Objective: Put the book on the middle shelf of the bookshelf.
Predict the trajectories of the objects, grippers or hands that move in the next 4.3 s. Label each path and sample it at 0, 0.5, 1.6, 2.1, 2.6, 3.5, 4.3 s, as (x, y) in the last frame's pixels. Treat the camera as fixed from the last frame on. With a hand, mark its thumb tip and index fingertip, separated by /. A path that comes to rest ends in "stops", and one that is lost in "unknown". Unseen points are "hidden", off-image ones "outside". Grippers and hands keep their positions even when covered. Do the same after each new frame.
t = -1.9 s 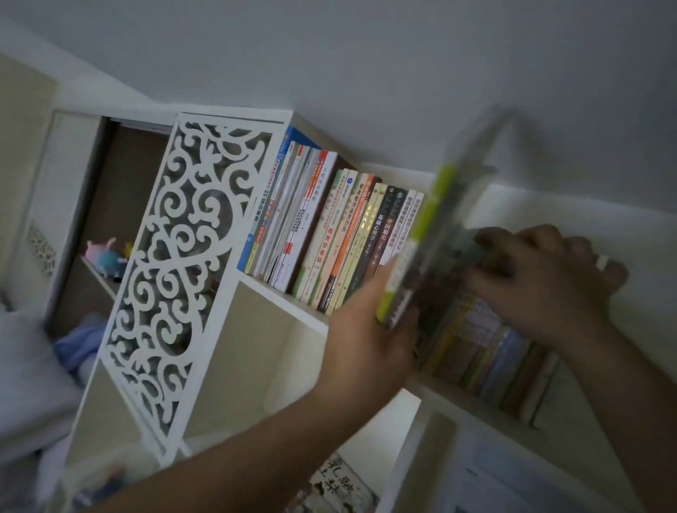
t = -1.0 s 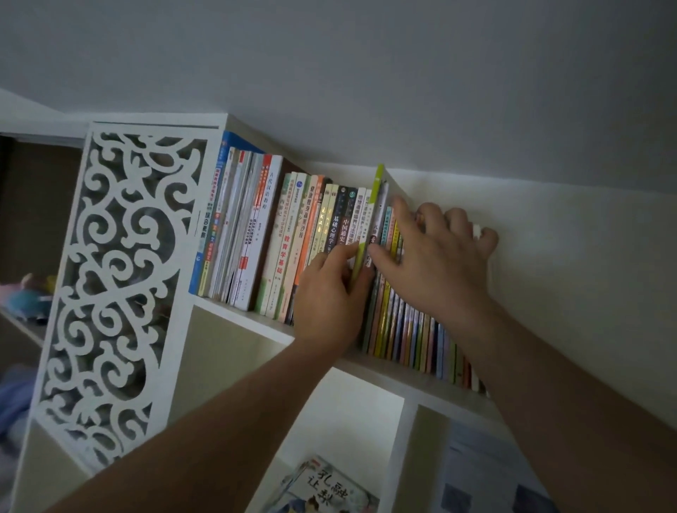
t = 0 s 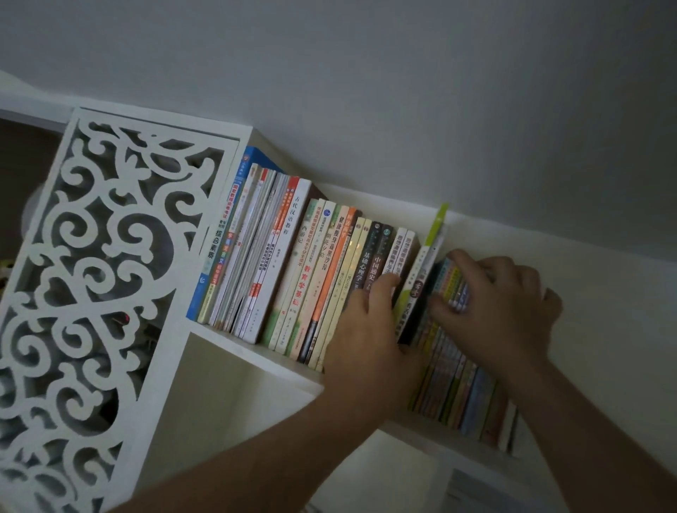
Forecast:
green-spined magazine: (421, 267) (314, 193) (269, 185) (369, 220) (395, 249) (359, 240) (331, 289)
white book with tongue picture: (423, 283) (356, 288) (313, 237) (397, 251) (400, 270) (364, 268) (329, 292)
row of paperback books: (338, 280) hidden (367, 341) (375, 341) (383, 345) (378, 331) (359, 309)
set of thin colorful books: (465, 370) (456, 369) (513, 387) stops
left hand: (416, 336)/(401, 279) (331, 312)/(315, 272) (301, 285)/(278, 241) (356, 307)/(343, 255) (370, 313)/(365, 267) (362, 305)/(344, 255) (361, 263)/(387, 179)
right hand: (433, 297)/(454, 254) (417, 285)/(435, 241) (362, 280)/(385, 277) (365, 293)/(407, 295) (396, 284)/(415, 286) (382, 255)/(403, 212) (363, 253)/(387, 224)

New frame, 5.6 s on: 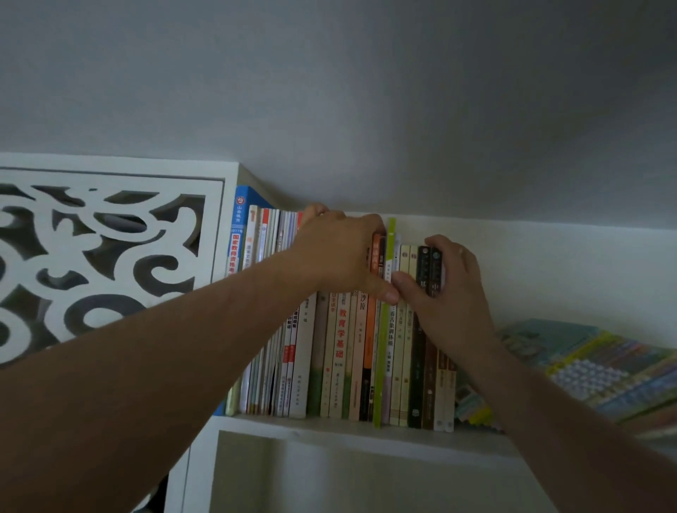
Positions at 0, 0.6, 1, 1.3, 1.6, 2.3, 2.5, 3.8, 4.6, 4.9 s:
green-spined magazine: (384, 323) (384, 320) (382, 319) (394, 275) (374, 269) (225, 238) (245, 250) (304, 284) (316, 280) (312, 275)
white book with tongue picture: (392, 328) (392, 328) (392, 328) (392, 328) (392, 328) (392, 328) (408, 367) (530, 321) stops
row of paperback books: (407, 338) (405, 338) (404, 343) (419, 356) (413, 348) (392, 357) (406, 357) (431, 377) (484, 339) (492, 345)
left hand: (400, 298)/(378, 245) (409, 279)/(394, 216) (418, 272)/(395, 206) (406, 324)/(387, 256) (375, 335)/(379, 296) (204, 318)/(231, 283) (226, 328)/(253, 283) (321, 298)/(296, 296) (325, 308)/(306, 254) (320, 323)/(298, 275)
right hand: (400, 274)/(428, 238) (398, 273)/(427, 236) (402, 274)/(426, 237) (403, 271)/(430, 236) (398, 270)/(426, 237) (308, 270)/(325, 227) (360, 264)/(354, 256) (327, 229)/(338, 198) (377, 412)/(360, 366) (365, 389)/(351, 361)

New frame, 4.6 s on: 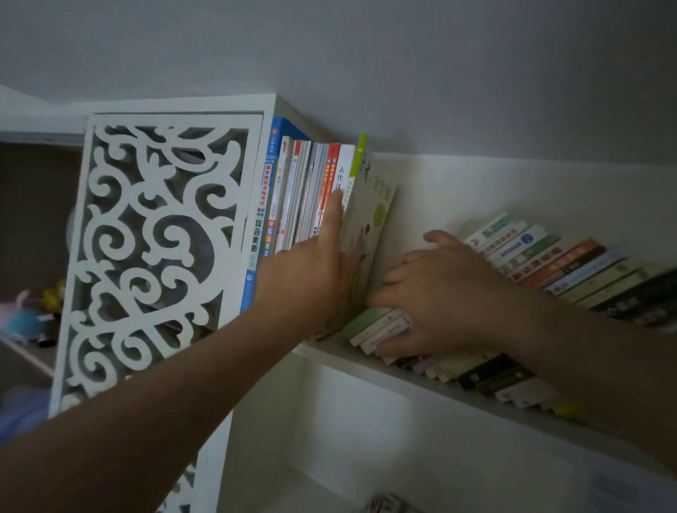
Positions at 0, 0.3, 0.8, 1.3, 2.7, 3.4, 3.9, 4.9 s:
white book with tongue picture: (577, 275) (577, 275) (577, 275) (577, 275) (496, 329) (494, 310) (417, 267) (408, 261)
row of paperback books: (518, 296) (522, 302) (483, 333) (511, 328) (497, 328) (501, 310) (419, 279) (415, 271)
set of thin colorful books: (577, 413) (577, 413) (577, 413) (577, 413) outside outside (575, 320) (558, 320)
left hand: (342, 243)/(325, 185) (337, 258)/(319, 208) (337, 263)/(319, 217) (582, 283)/(571, 235) (506, 309)/(489, 219) (530, 291)/(483, 199) (459, 278)/(448, 202) (461, 408)/(498, 357)
right hand: (374, 348)/(376, 307) (364, 323)/(362, 298) (481, 250)/(464, 239) (670, 256)/(651, 259) outside outside (560, 256)/(563, 255) (548, 413)/(576, 346)

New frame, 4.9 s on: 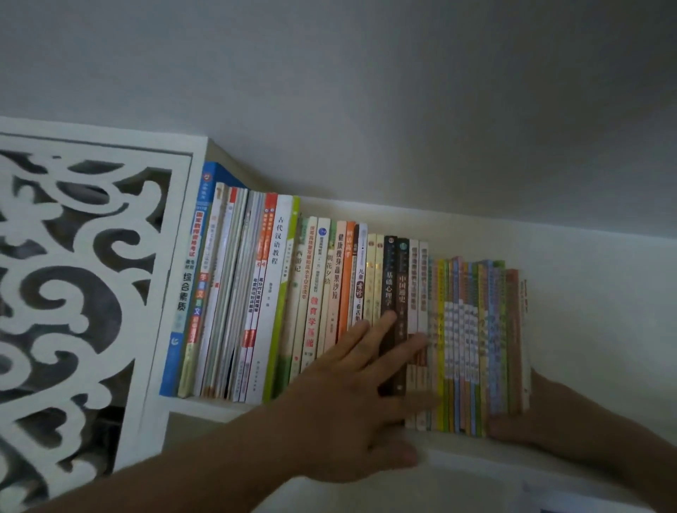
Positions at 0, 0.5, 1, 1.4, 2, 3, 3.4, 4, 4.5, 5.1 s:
set of thin colorful books: (478, 347) (470, 341) (462, 335) (471, 340) (478, 351) (482, 345) (480, 342) (479, 331) (475, 335) (461, 319)

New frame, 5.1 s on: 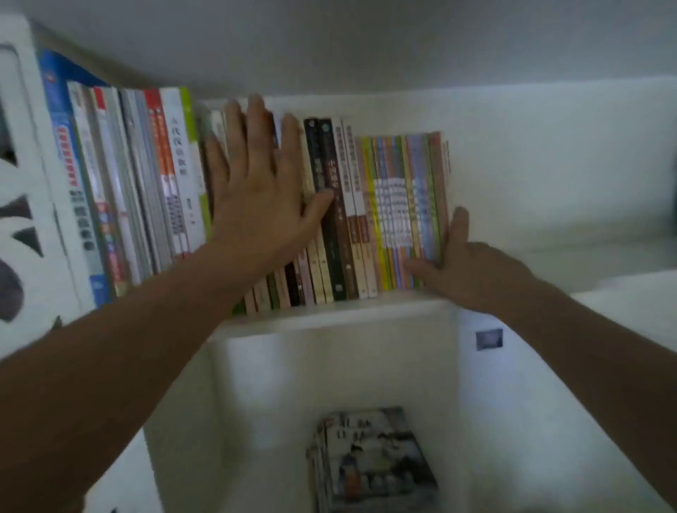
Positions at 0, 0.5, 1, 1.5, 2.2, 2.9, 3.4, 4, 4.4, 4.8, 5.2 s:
left hand: (331, 186)/(286, 123) outside outside outside outside outside outside outside outside outside outside
right hand: (407, 257)/(464, 205) outside outside outside outside outside outside outside outside outside outside

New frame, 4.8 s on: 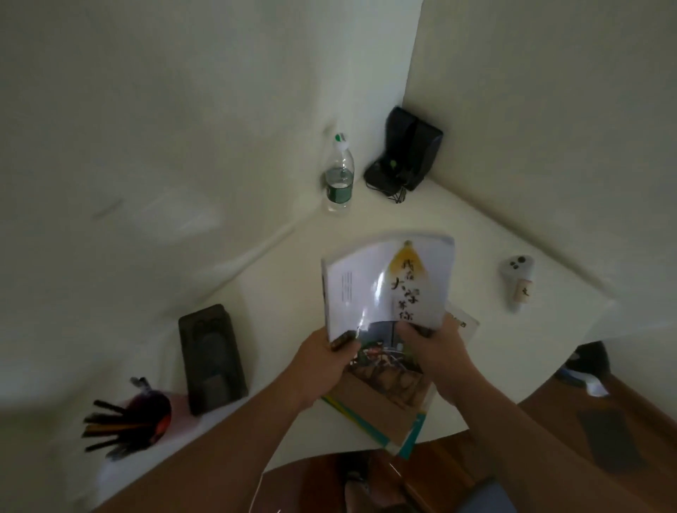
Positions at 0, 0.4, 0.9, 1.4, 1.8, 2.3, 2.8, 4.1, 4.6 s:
white book with yellow lamp cover: (389, 301) (222, 398) hidden hidden hidden hidden hidden hidden hidden
thin light blue book: (315, 234) (157, 244) hidden hidden hidden hidden hidden hidden hidden
left hand: (358, 341)/(359, 330) (147, 451)/(180, 425) unknown
right hand: (396, 327)/(399, 316) (267, 426)/(260, 400) unknown

